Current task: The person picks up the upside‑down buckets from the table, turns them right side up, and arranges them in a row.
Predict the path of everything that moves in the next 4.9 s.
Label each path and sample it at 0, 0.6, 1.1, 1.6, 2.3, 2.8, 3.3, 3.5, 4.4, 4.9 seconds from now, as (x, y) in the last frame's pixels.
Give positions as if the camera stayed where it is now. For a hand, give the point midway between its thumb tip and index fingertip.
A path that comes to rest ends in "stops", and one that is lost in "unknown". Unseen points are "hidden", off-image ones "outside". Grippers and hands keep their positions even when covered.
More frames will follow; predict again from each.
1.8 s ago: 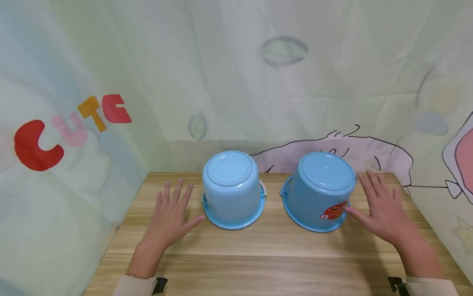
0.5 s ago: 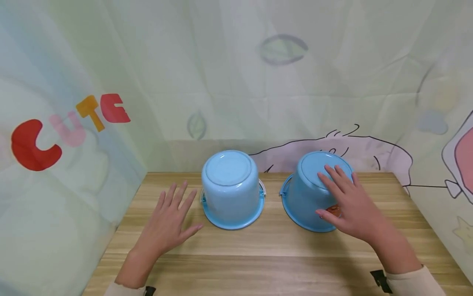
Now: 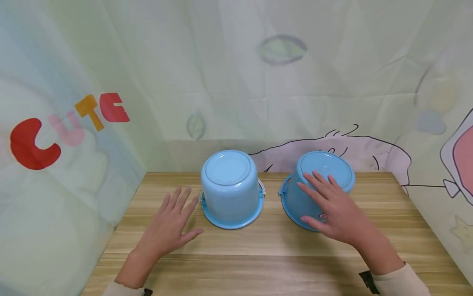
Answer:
left hand: (192, 213) (196, 218) (199, 221) stops
right hand: (290, 199) (272, 212) (263, 216) (256, 218) (251, 216) (250, 215) stops

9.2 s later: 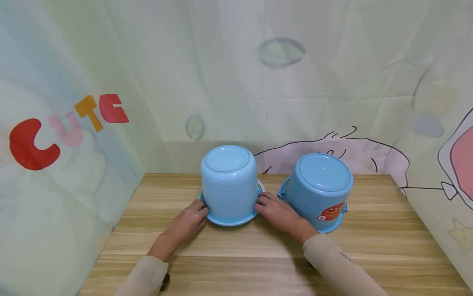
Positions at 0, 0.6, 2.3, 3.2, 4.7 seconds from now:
light blue bucket with white handle: (231, 186) (232, 185) (234, 182) (235, 178) (242, 179)
left hand: (198, 213) (200, 212) (198, 212) (199, 208) (203, 201)

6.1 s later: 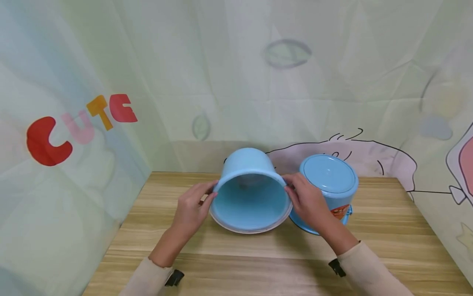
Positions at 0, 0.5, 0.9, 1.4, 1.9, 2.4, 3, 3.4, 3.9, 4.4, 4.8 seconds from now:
light blue bucket with white handle: (250, 189) (250, 195) (250, 196) (248, 190) (247, 188) (248, 188) (249, 196) (248, 199) stops
left hand: (209, 189) (210, 185) (208, 181) (207, 170) (208, 162) (210, 159) (210, 165) (210, 168) (209, 170) stops
right hand: (273, 184) (272, 180) (271, 173) (269, 164) (268, 159) (267, 157) (266, 162) (264, 165) stops

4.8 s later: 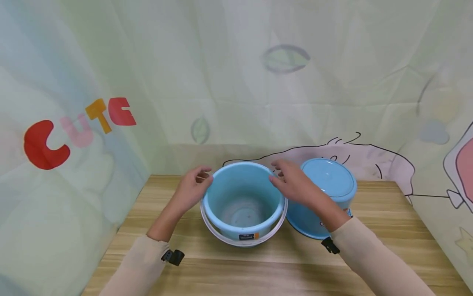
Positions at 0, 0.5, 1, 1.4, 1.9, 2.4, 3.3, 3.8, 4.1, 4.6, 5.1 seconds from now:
light blue bucket with white handle: (244, 204) (244, 204) (244, 203) (244, 202) (244, 198) (244, 193) (243, 183) (241, 180) stops
left hand: (204, 173) (202, 182) (204, 190) (203, 189) (203, 185) (205, 180) (205, 169) (204, 165) (203, 165) (201, 162) (208, 157)
right hand: (261, 170) (266, 185) (267, 192) (266, 191) (265, 187) (267, 182) (263, 168) (260, 165) (260, 164) (261, 163) (270, 163)

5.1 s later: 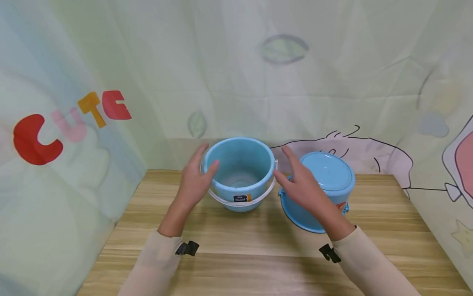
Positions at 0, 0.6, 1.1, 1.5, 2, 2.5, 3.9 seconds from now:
left hand: (205, 152) (223, 158) (247, 174) (264, 190) (282, 211) (284, 218) (275, 208)
right hand: (268, 158) (290, 165) (314, 176) (340, 179) (353, 190) (342, 210) (331, 224)

